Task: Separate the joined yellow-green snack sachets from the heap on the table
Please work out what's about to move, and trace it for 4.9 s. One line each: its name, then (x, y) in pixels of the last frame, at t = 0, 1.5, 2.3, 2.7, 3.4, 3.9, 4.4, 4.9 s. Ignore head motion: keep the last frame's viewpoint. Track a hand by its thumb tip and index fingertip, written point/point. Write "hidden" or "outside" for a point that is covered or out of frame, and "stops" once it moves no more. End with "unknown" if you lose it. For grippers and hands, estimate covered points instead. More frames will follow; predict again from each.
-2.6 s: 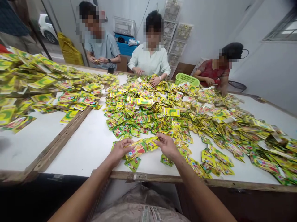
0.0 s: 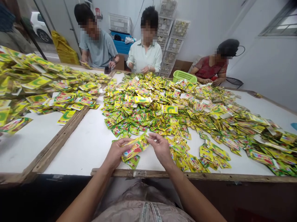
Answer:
yellow snack box: (170, 109) (170, 110) (154, 148) (151, 156) (146, 152) (147, 157) (145, 154) (142, 156)
yellow snack sachet: hidden hidden hidden hidden (153, 140) (147, 150) hidden hidden
green snack sachet: hidden hidden hidden hidden hidden hidden (171, 151) (152, 145)
left hand: (134, 146)/(133, 141) (114, 123)/(111, 124) (151, 145)/(146, 140) (151, 152)/(147, 148) (145, 149)/(145, 144) (148, 154)/(147, 149) (147, 149)/(144, 142) (145, 152)/(143, 144)
right hand: (146, 139)/(147, 137) (171, 116)/(171, 109) (168, 149)/(163, 141) (164, 148)/(162, 138) (153, 138)/(153, 141) (147, 145)/(147, 146) (177, 147)/(171, 142) (152, 147)/(152, 144)

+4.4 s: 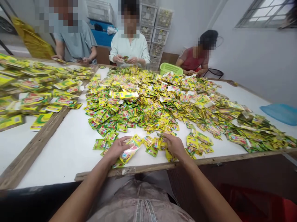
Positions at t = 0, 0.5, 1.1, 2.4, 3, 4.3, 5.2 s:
yellow snack box: (130, 151) (128, 154) (127, 153) outside hidden hidden hidden
green snack sachet: (161, 143) (141, 141) (136, 141) hidden hidden hidden hidden
yellow snack sachet: hidden hidden hidden (135, 140) (135, 140) (123, 138) (131, 135)
green snack sachet: hidden hidden hidden hidden (129, 116) (130, 131) (139, 132)
left hand: (135, 145)/(133, 137) (134, 148)/(133, 140) (132, 146)/(133, 139) (53, 103)/(14, 98) (116, 125)/(115, 126) (121, 127)/(124, 131) (132, 99)/(128, 87)
right hand: (166, 139)/(161, 135) (141, 142)/(142, 139) (137, 141)/(141, 143) (136, 109)/(136, 106) (128, 118)/(132, 117) (127, 132)/(131, 129) (136, 131)/(135, 129)

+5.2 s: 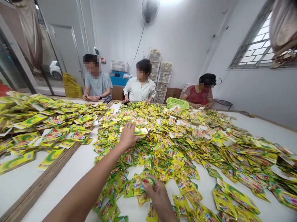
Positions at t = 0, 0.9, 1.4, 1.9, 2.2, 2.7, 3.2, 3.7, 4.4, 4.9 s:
yellow snack box: (138, 131) (139, 185) (133, 186) (129, 192) (120, 177) hidden hidden hidden hidden hidden
yellow snack box: hidden hidden hidden (125, 132) (125, 132) (128, 131) (126, 138) (132, 196) (141, 207) (144, 205)
green snack sachet: (148, 183) (153, 175) (143, 175) hidden hidden hidden hidden hidden hidden hidden
yellow snack sachet: (153, 213) (153, 213) (153, 213) (153, 213) (153, 213) (153, 213) (153, 213) (162, 205) (157, 196) hidden
left hand: (141, 138)/(137, 126) (139, 184)/(142, 179) (137, 181)/(140, 174) (134, 184)/(135, 182) (120, 172)/(121, 170) (122, 133)/(121, 121) (121, 139)/(121, 133) (135, 178)/(133, 169) (143, 203)/(139, 198) (145, 202)/(143, 196)
right hand: (144, 181)/(143, 177) (149, 174)/(148, 174) (143, 173)/(142, 176) (133, 181)/(134, 183) (134, 183)/(135, 170) (145, 195)/(144, 199) (166, 200)/(165, 201) (162, 203)/(162, 207) (156, 195)/(156, 194) (173, 216)/(178, 212)

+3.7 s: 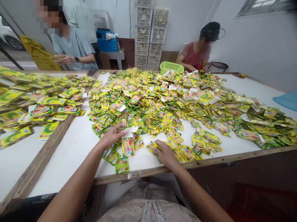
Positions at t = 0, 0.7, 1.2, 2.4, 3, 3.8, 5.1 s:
yellow snack box: (128, 144) (135, 149) (138, 148) (136, 152) (133, 149) (132, 145) hidden
yellow snack sachet: (153, 147) (149, 142) hidden hidden hidden hidden hidden
green snack sachet: (160, 155) (160, 155) (162, 155) (147, 144) (144, 144) hidden hidden
left hand: (129, 132)/(128, 128) (137, 146)/(134, 145) (139, 146)/(137, 144) (137, 148)/(138, 144) (135, 145)/(136, 142) (134, 142)/(134, 139) (115, 120)/(108, 116)
right hand: (152, 147)/(153, 149) (147, 141)/(148, 141) (161, 152)/(165, 150) (146, 137)/(149, 141) (143, 142)/(146, 142) (135, 144)/(138, 146) (145, 106)/(142, 97)

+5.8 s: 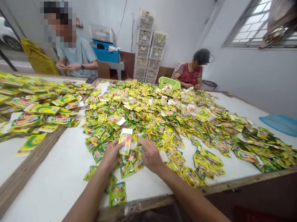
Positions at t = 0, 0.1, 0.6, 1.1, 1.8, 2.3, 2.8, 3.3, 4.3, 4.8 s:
yellow snack box: (125, 142) (128, 144) (130, 161) (133, 165) (128, 160) (128, 158) (127, 159) (127, 157) (124, 159) (126, 162)
yellow snack sachet: hidden hidden (156, 158) (147, 153) (140, 152) (141, 150) (138, 150) (136, 149) hidden hidden
left hand: (127, 141)/(127, 139) (129, 144)/(128, 140) (133, 156)/(134, 153) (135, 159)/(136, 156) (131, 156)/(132, 154) (131, 154)/(131, 152) (130, 154)/(131, 152) (129, 152)/(127, 151) (129, 153)/(128, 151) (132, 157)/(131, 154)
right hand: (143, 151)/(137, 141) (150, 151)/(147, 142) (161, 152)/(162, 156) (148, 151)/(149, 152) (140, 151)/(146, 152) (141, 149)/(149, 152) (139, 151)/(146, 152) (138, 144)/(141, 149) (144, 151)/(144, 150) (139, 154)/(143, 154)

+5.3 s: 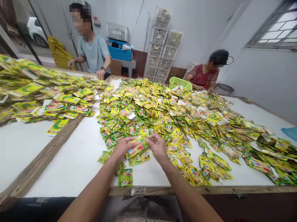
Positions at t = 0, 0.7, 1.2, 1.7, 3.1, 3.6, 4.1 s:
yellow snack sachet: hidden hidden hidden hidden (151, 133) (149, 134) (144, 133)
left hand: (140, 143)/(139, 139) (140, 142)/(139, 141) (138, 149)/(138, 147) unknown
right hand: (143, 139)/(148, 140) (140, 147)/(139, 144) (137, 148)/(140, 141) (142, 138)/(140, 129) (152, 134)/(152, 131) (151, 134)/(152, 134) (148, 143)/(148, 137)

